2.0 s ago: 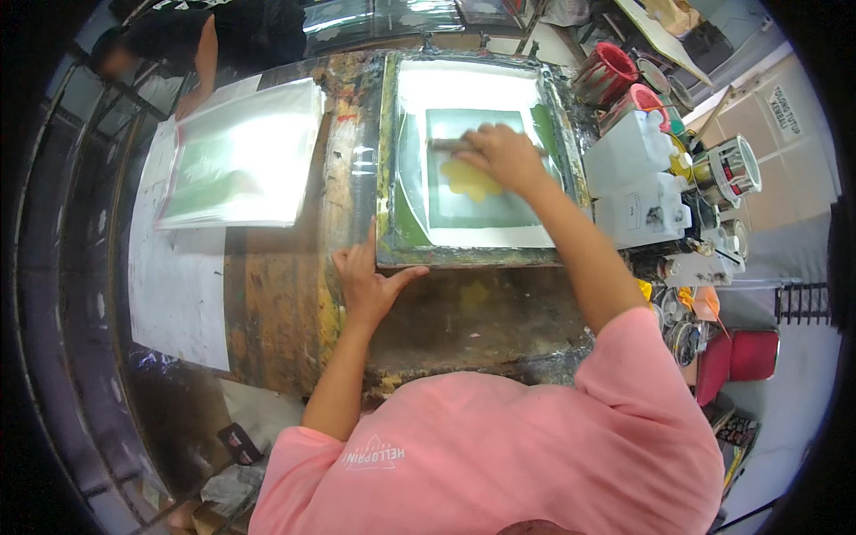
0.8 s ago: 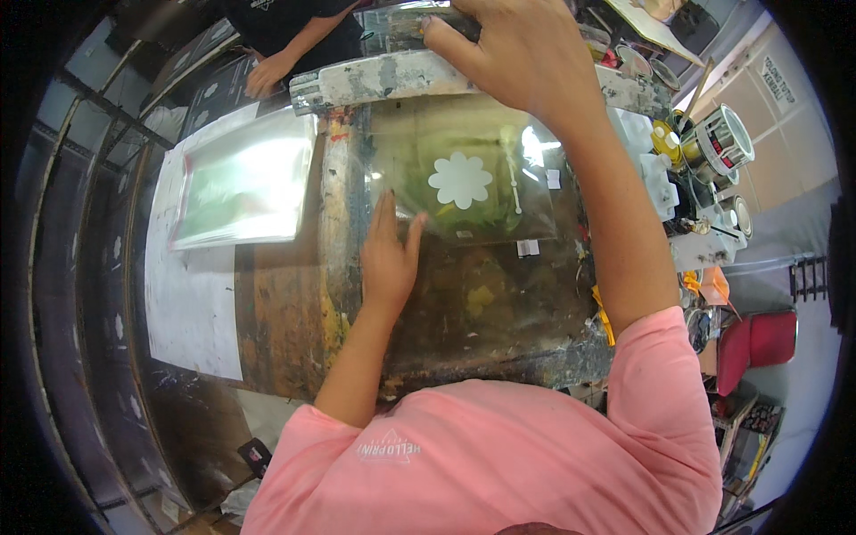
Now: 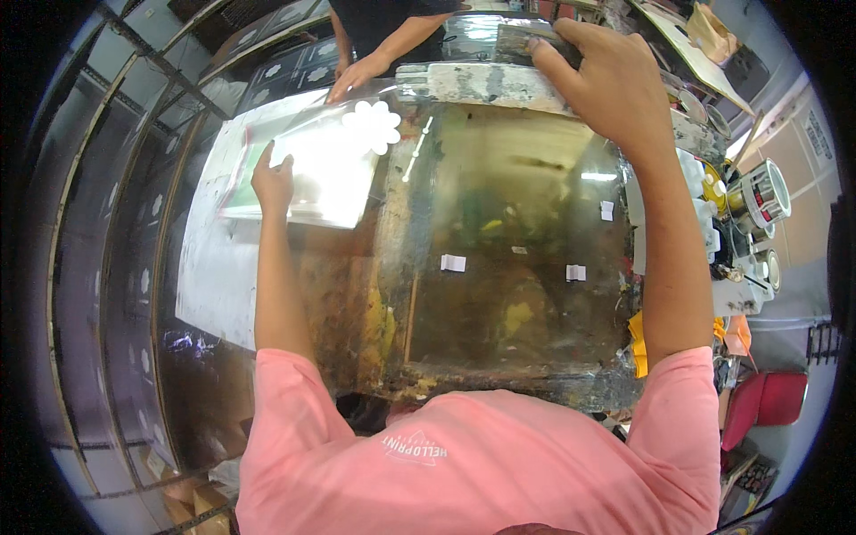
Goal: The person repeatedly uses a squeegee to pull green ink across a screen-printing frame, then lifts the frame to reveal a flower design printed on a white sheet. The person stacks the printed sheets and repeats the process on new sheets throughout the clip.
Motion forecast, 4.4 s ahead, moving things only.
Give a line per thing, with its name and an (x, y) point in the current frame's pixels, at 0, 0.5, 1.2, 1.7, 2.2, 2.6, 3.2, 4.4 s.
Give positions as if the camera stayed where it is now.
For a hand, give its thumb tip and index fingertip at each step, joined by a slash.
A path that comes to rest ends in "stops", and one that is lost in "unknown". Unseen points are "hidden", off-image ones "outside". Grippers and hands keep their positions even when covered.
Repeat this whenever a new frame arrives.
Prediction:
screen-printing frame: (515, 74) (517, 73) (541, 84) (560, 87) (549, 86) (542, 120) (528, 183) (534, 181)
squeegee: (535, 47) (542, 49) (534, 49) (537, 61) (540, 73) (543, 82) (512, 258) (520, 240)
clear plastic sheet: (358, 131) (314, 81) (314, 81) hidden hidden hidden hidden hidden
clear plastic sheet: hidden (303, 164) (499, 191) (516, 203) (514, 201) (515, 204) hidden hidden
left hand: (290, 155)/(271, 142) (342, 191)/(328, 181) (551, 274)/(529, 217) (570, 308)/(560, 236) (569, 308)/(559, 242) (489, 202)/(450, 169) (467, 290)/(432, 245) (470, 264)/(427, 224)
right hand: (539, 50)/(560, 34) (541, 54)/(561, 36) (534, 49)/(569, 60) (537, 38)/(567, 52) (539, 44)/(567, 53) (532, 86)/(564, 57) (515, 275)/(521, 254) (523, 251)/(541, 232)

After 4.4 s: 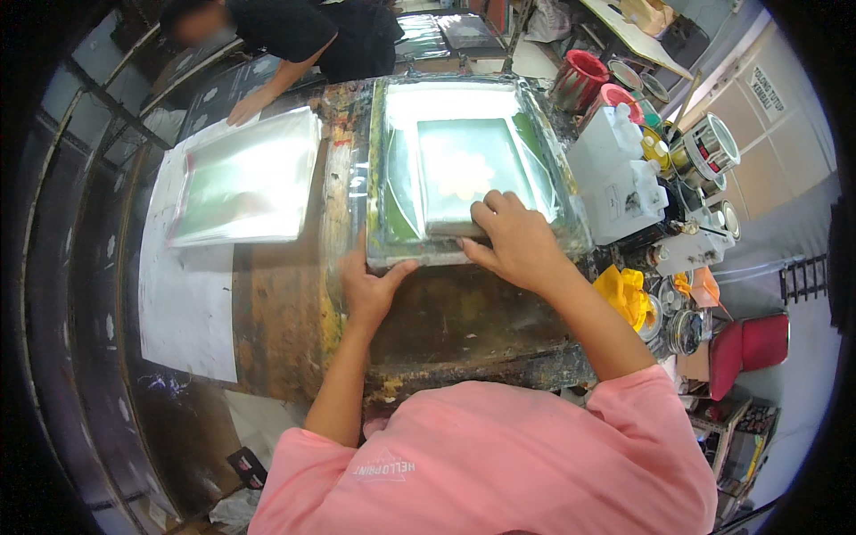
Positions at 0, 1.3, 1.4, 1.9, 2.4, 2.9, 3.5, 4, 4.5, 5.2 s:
screen-printing frame: (468, 167) (446, 61) (446, 62) (431, 72) (435, 69) (465, 77) (461, 72) (453, 77) (447, 78) (462, 167)
squeegee: (461, 227) (454, 32) (457, 28) (457, 44) (457, 33) hidden hidden hidden hidden (462, 202)
clear plastic sheet: hidden (363, 168) (327, 156) (258, 122) (258, 122) hidden hidden hidden hidden hidden
clear plastic sheet: hidden hidden hidden (239, 190) (245, 183) (447, 185) (454, 189) (457, 192) (452, 193) hidden
left hand: (415, 259)/(368, 226) (281, 180)/(264, 162) (250, 176)/(235, 160) (278, 211)/(258, 194) (283, 182)/(277, 187) (520, 269)/(490, 205) (529, 276)/(503, 219) (528, 275)/(502, 219) (528, 274)/(510, 220) (425, 247)/(381, 207)
right hand: (466, 237)/(481, 216) (461, 36)/(484, 21) (462, 40)/(485, 23) (465, 46)/(488, 31) (461, 47)/(486, 30) (461, 34)/(495, 43) (455, 14)/(489, 22) (459, 25)/(493, 29) (458, 27)/(494, 33) (465, 207)/(475, 176)

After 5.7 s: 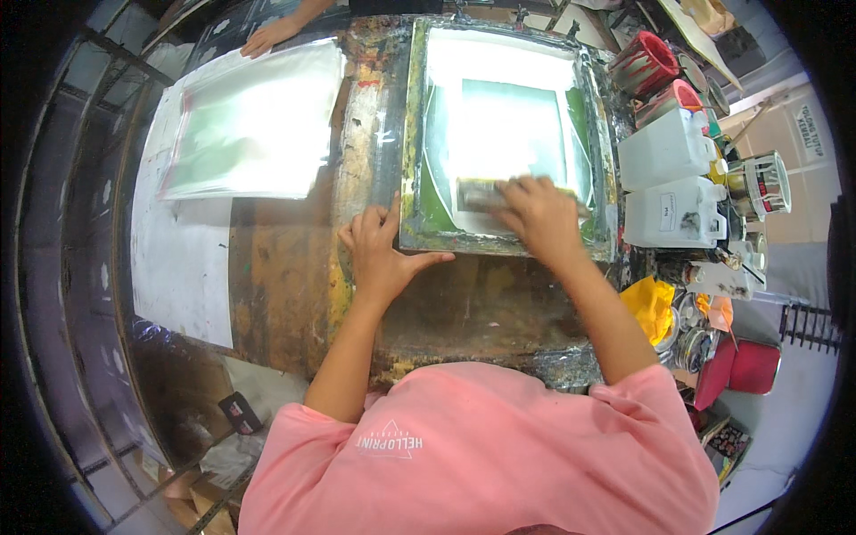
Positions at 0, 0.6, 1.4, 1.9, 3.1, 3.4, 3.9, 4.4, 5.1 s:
screen-printing frame: (508, 138) (506, 134) (515, 101) (523, 77) (503, 30) (516, 29) (540, 31) (551, 35) (525, 34)
squeegee: (492, 194) (492, 84) (531, 65) hidden outside outside outside stops
clear plastic sheet: hidden hidden (508, 188) (503, 161) (300, 77) (300, 77) hidden hidden hidden
clear plastic sheet: hidden hidden hidden hidden hidden (236, 135) (329, 147) (490, 147) (501, 167)
left hand: (449, 262)/(402, 195) (452, 262)/(396, 191) (410, 198)/(385, 156) (420, 230)/(399, 198) (271, 156)/(244, 136) (283, 150)/(272, 142) (410, 156)/(387, 156) (546, 246)/(521, 175) (239, 127)/(202, 131)
right hand: (499, 211)/(502, 185) (492, 94)/(506, 83) (555, 79)/(593, 86) (569, 41)/(614, 65) (573, 4)/outside (563, 9)/outside (569, 1)/(600, 19) outside/(601, 10) outside/(602, 20)

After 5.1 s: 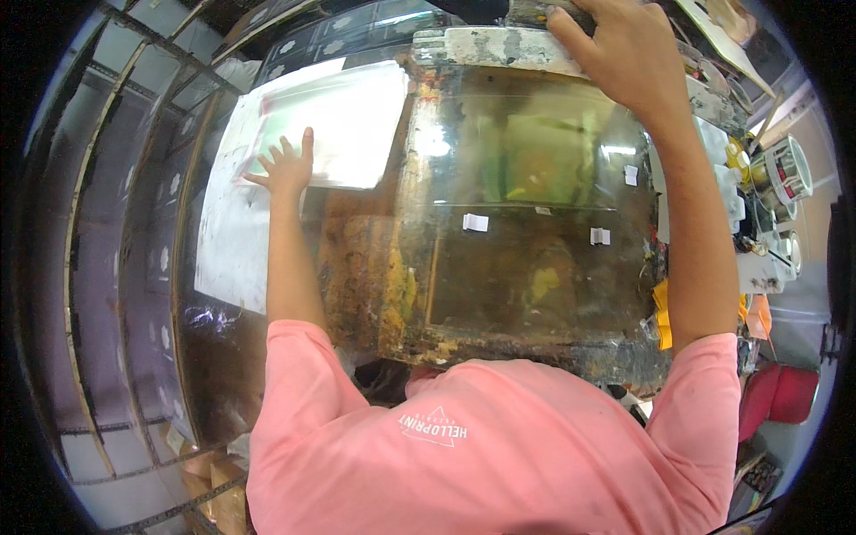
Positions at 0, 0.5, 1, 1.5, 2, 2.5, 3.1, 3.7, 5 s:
screen-printing frame: (535, 47) (551, 46) (556, 53) (585, 62) (547, 116) (546, 141) (546, 142) (551, 143) (536, 37)
squeegee: (544, 13) hidden hidden hidden (546, 110) (534, 221) (533, 79) (539, 203) (550, 7)
clear plastic sheet: (528, 150) (535, 156) (546, 164) (538, 164) (530, 193) hidden hidden hidden (532, 149)
left hand: (316, 129)/(281, 131) (593, 262)/(573, 192) (591, 278)/(581, 216) (592, 279)/(590, 225) (490, 172)/(442, 123) (496, 253)/(455, 198) (498, 253)/(454, 193) (496, 237)/(452, 187) (462, 144)/(443, 121)
right hand: (559, 16)/(592, 28) (556, 2)/(588, 18) outside/(585, 2) outside/(592, 15) (552, 111)/(575, 67) (539, 235)/(549, 215) (531, 91)/(544, 86) (541, 216)/(563, 202) (548, 6)/(583, 5)

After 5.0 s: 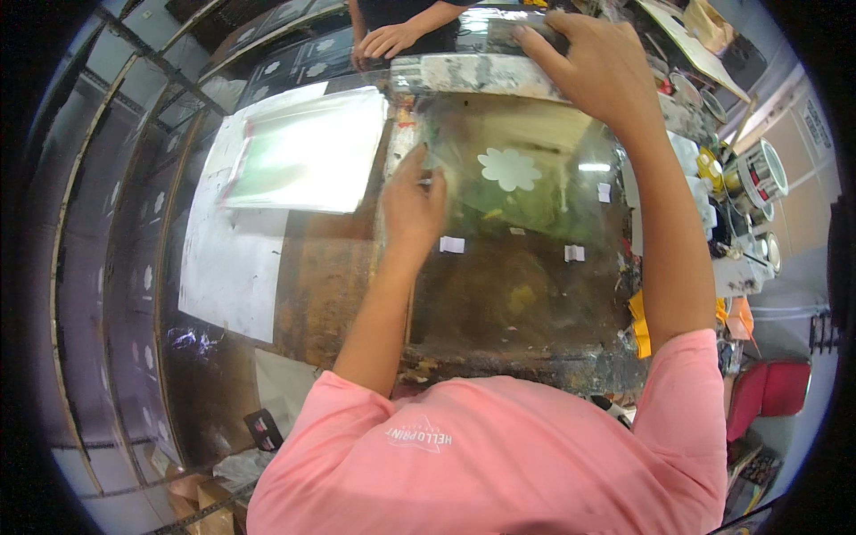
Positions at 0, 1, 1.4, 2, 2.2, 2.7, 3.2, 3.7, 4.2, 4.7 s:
screen-printing frame: (508, 64) (501, 61) (504, 64) (522, 74) (526, 76) (524, 82) (516, 82) (524, 90) (528, 91) (526, 83)
clear plastic sheet: (506, 171) (333, 67) (333, 67) hidden hidden hidden hidden hidden hidden hidden
clear plastic sheet: hidden (301, 154) (304, 150) (477, 181) (500, 178) (513, 187) stops
left hand: (438, 169)/(420, 146) (347, 184)/(321, 167) (349, 169)/(341, 170) (554, 271)/(529, 198) (576, 274)/(553, 200) (586, 284)/(571, 212) (587, 282)/(576, 210) (530, 210)/(483, 156) (576, 282)/(564, 213) (580, 289)/(569, 222)
right hand: (519, 34)/(555, 30) (526, 30)/(553, 16) (525, 31)/(558, 20) (524, 32)/(564, 44) (526, 25)/(563, 41) (523, 22)/(559, 34) (524, 31)/(560, 37) (527, 45)/(563, 54) (525, 49)/(561, 48) (523, 27)/(562, 35)

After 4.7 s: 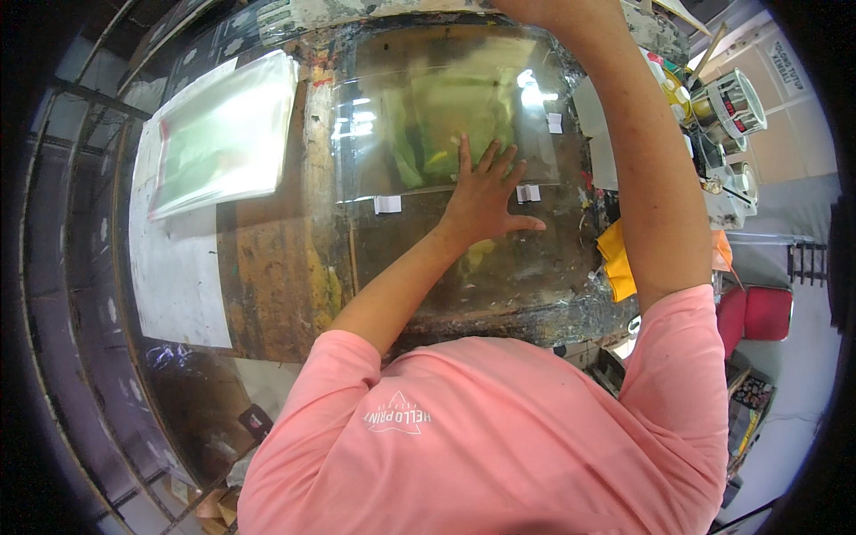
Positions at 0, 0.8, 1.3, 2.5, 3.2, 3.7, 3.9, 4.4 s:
screen-printing frame: (441, 7) (459, 106) (457, 105) (453, 91) outside stops
squeegee: hidden (452, 184) (445, 89) (453, 111) outside outside outside outside
clear plastic sheet: (448, 130) hidden hidden (447, 183) (449, 121) (352, 100) (278, 96) (239, 58)
left hand: (540, 231)/(519, 159) (418, 222)/(359, 176) (420, 233)/(362, 179) (405, 170)/(341, 131) (426, 170)/(379, 139) (277, 142)/(251, 115) (221, 145)/(196, 128) (265, 161)/(242, 149)
right hand: outside (460, 192)/(478, 178) (446, 105)/(455, 88) (465, 124)/(488, 106) outside outside outside outside

